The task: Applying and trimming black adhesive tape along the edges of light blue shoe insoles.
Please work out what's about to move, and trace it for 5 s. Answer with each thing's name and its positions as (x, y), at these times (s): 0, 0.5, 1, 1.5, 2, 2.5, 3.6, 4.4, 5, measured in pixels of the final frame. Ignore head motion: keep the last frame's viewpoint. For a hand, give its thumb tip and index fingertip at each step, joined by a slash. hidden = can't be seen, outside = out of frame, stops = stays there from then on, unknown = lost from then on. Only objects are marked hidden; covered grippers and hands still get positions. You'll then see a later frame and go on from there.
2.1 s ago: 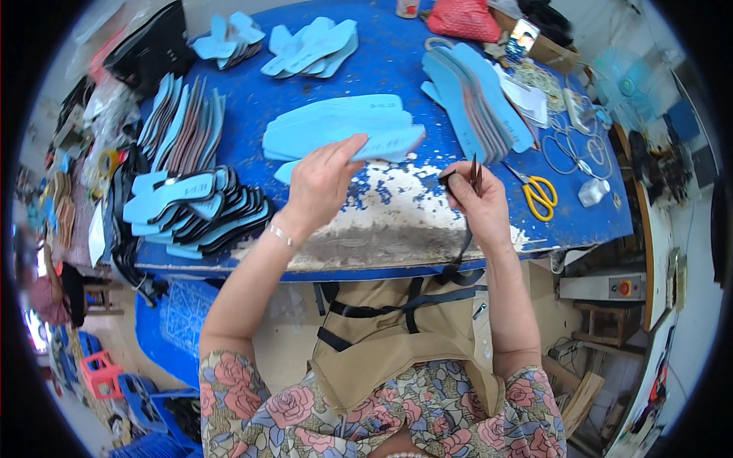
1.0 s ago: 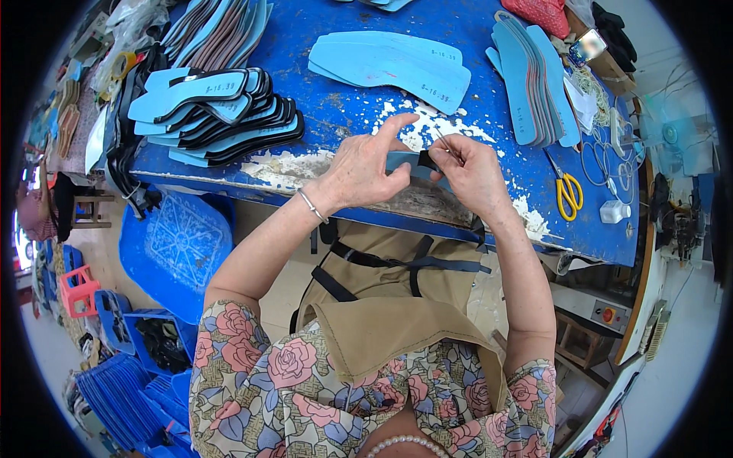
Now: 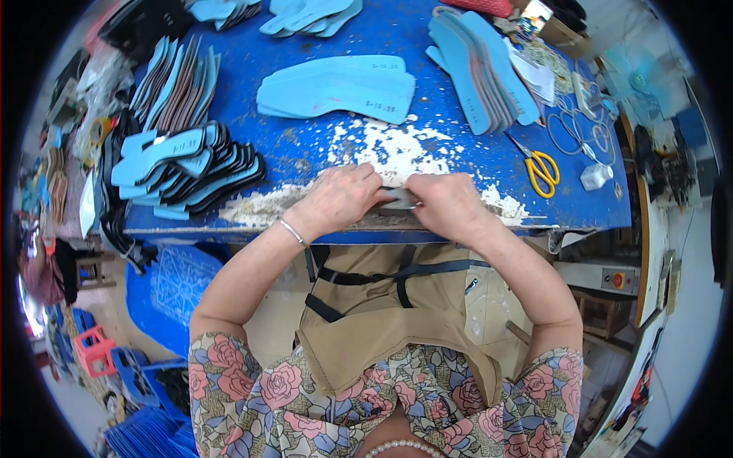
light blue insole: (395, 200) (366, 108) (343, 157) (313, 130) (308, 183) (363, 248) (362, 255) (343, 249) (308, 166)
dark thread snips: (433, 164) (439, 166) (414, 194) (435, 202) (443, 178) (512, 192) (385, 268) (408, 267) (533, 114)
black tape strip: (395, 192) (411, 128) (383, 163) (390, 188) (403, 159) (434, 205) (371, 248) (380, 266) (500, 175)
left hand: (379, 194)/(376, 185) (341, 148)/(344, 106) (397, 174)/(393, 158) (354, 128)/(362, 136) (363, 182)/(374, 169) (384, 232)/(377, 218) (382, 217)/(372, 220) (359, 242)/(360, 236) (285, 129)/(289, 128)
right hand: (412, 198)/(417, 191) (414, 162)/(416, 154) (393, 192)/(401, 192) (403, 207)/(404, 207) (407, 185)/(402, 181) (472, 205)/(468, 201) (376, 269)/(380, 258) (387, 276)/(386, 278) (513, 121)/(507, 122)

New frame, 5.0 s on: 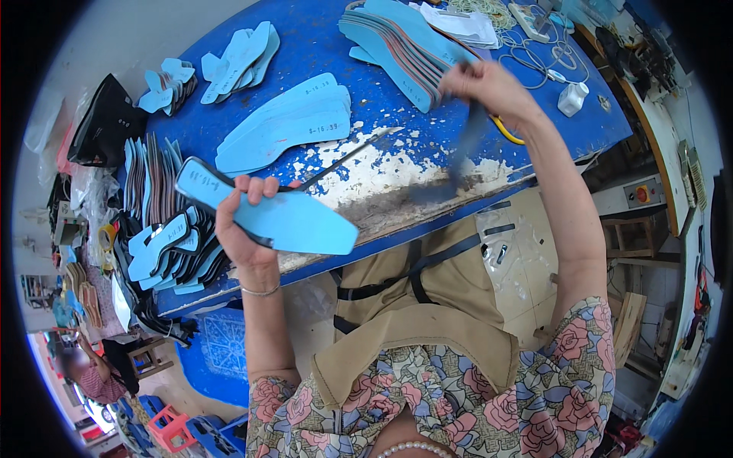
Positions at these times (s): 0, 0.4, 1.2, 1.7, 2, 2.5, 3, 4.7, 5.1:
light blue insole: (270, 214) (305, 219) (322, 238) (314, 236) (330, 248) (340, 242) (354, 260) (156, 224) (156, 224)
dark thread snips: (467, 69) hidden hidden (417, 200) (385, 227) (386, 255) hidden hidden (703, 235)
black tape strip: (465, 143) (359, 137) (352, 143) (355, 148) (355, 148) (355, 148) (355, 148) (360, 179) (577, 242)
left hand: (238, 192)/(242, 189) (261, 193)/(269, 192) (278, 208)/(290, 209) (295, 205)/(310, 207) (335, 222)/(339, 222) (351, 220)/(347, 212) (315, 194)/(324, 204) (271, 167)/(264, 137) (328, 136)/(318, 107)
right hand: (449, 85)/(447, 89) (375, 209)/(368, 208) (370, 222)/(365, 212) (412, 200)/(405, 201) (370, 229)/(375, 247) (366, 264)/(381, 266) (388, 280)/(398, 280) (418, 213)/(406, 205) (705, 236)/(703, 216)

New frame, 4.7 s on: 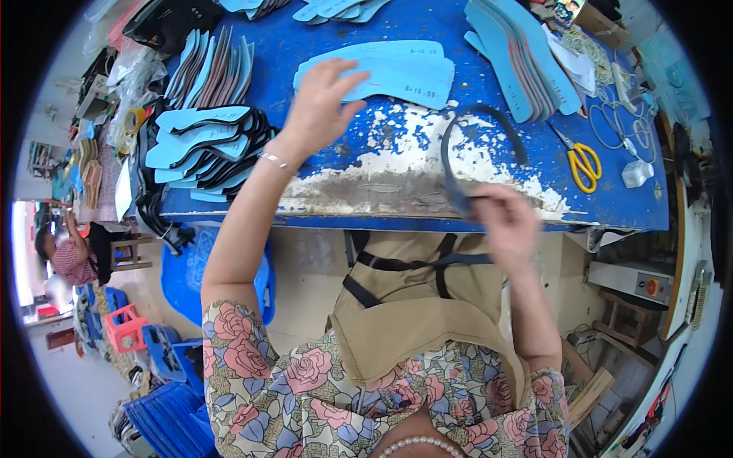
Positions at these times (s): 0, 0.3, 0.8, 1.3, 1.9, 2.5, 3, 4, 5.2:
light blue insole: (378, 80) (378, 80) (387, 99) (411, 49) (410, 172) (406, 172) (401, 179) (406, 152) (347, 127)
dark thread snips: hidden hidden (463, 139) (456, 146) (611, 174) (453, 154) (438, 147) (461, 160) (453, 190)
black tape strip: (449, 155) (615, 298) (484, 204) (447, 147) (566, 223) (481, 221) (478, 207) (485, 214) (414, 174)
left hand: (355, 104)/(363, 70) (418, 100)/(421, 68) (424, 124)/(428, 99) (395, 62)/(399, 51) (431, 191)/(445, 160) (396, 161)/(398, 133) (411, 172)/(394, 123) (377, 144)/(360, 94) (391, 131)/(398, 136)

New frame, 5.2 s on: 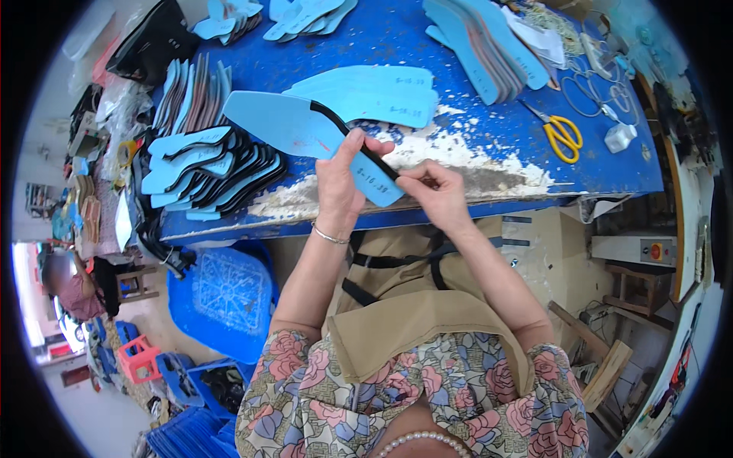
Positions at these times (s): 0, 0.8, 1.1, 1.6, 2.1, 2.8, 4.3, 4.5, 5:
light blue insole: (315, 135) (358, 189) (387, 239) (395, 227) (373, 233) (364, 214) (368, 225) (341, 203) (363, 207)
dark thread snips: (428, 181) (472, 145) (466, 181) (453, 203) (408, 244) (458, 221) hidden (464, 203) hidden
black tape strip: (389, 172) (454, 213) (449, 187) (415, 201) (388, 230) (417, 233) (418, 195) (437, 252) (430, 248)
left hand: (358, 133)/(366, 137) (408, 211)/(415, 195) (412, 214)/(405, 208) (384, 185)/(391, 193) (394, 204)/(384, 195) (386, 208)/(391, 205) (344, 189)/(356, 191) (340, 173)/(357, 175) (384, 193)/(385, 194)
right hand: (400, 183)/(403, 179) (441, 151)/(439, 148) (437, 196)/(433, 185) (419, 206)/(414, 203) (392, 242)/(394, 236) (431, 236)/(427, 232) (423, 231)/(427, 215) (454, 206)/(443, 203) (389, 232)/(408, 244)

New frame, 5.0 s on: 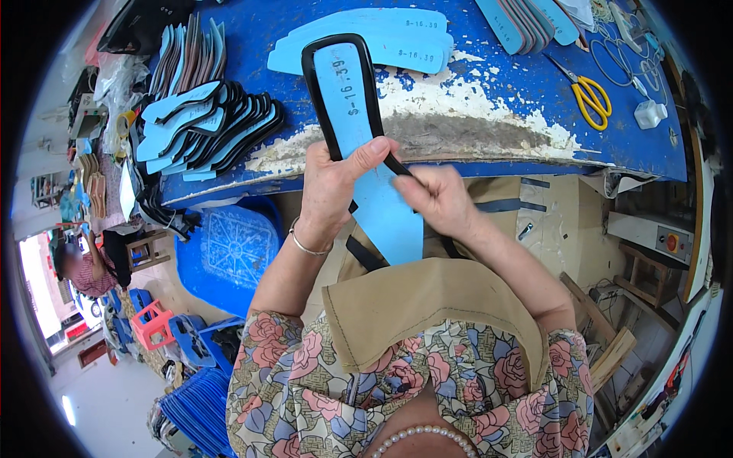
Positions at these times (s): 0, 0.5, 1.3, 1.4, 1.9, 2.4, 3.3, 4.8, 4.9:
light blue insole: (366, 158) (378, 170) (170, 124) (150, 96) (171, 117) stops
dark thread snips: hidden hidden (480, 182) (479, 182) (461, 202) (447, 217) (392, 232) (426, 197) (422, 196)
black tape strip: (441, 208) (435, 203) (427, 208) (428, 208) (441, 209) (427, 206) (481, 212) hidden hidden
black tape strip: hidden hidden (384, 220) (384, 220) (384, 220) (384, 220) (373, 230) (424, 169) (419, 167)
left hand: (388, 142)/(390, 144) (305, 88)/(350, 72) (234, 119)/(210, 68) (192, 77)/(165, 46) (373, 328)/(387, 300) (426, 445)/(443, 401) (366, 220)/(389, 222) (401, 203)/(419, 155) (398, 203)/(414, 154)
right hand: (395, 187)/(417, 201) (408, 237)/(426, 230) (454, 185)/(450, 187) (454, 186)/(451, 189) (498, 206)/(498, 201) (451, 219)/(448, 208) (391, 239)/(399, 233) (401, 199)/(419, 192) (401, 196)/(416, 190)

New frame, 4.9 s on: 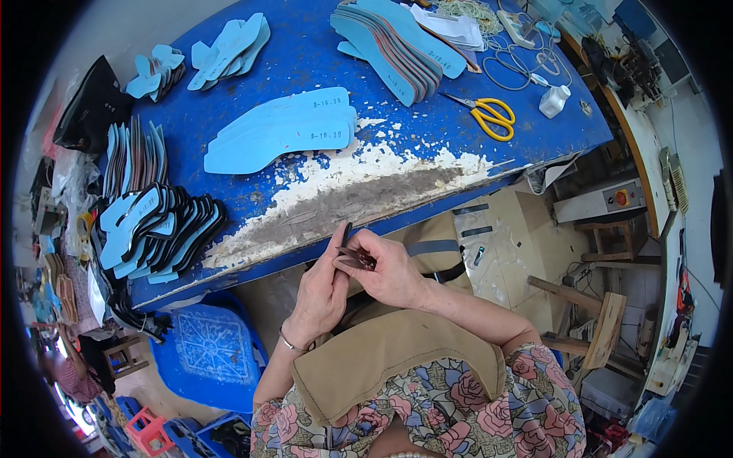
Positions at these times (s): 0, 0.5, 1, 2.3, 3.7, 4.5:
light blue insole: (277, 143) (277, 143) (277, 143) (277, 143) (280, 143) (321, 191)
dark thread snips: (359, 259) (355, 265) (355, 275) hidden (428, 125) (390, 150)
black tape strip: (347, 235) (343, 243) (338, 253) hidden (414, 185) (394, 218)
left hand: (340, 271)/(341, 225) (340, 280)/(339, 235) (328, 271)/(346, 257) (276, 328)/(274, 322) (304, 155)/(297, 106) (296, 189)/(289, 181)
right hand: (340, 264)/(352, 255) (346, 268)/(354, 260) (340, 280)/(347, 271) unknown

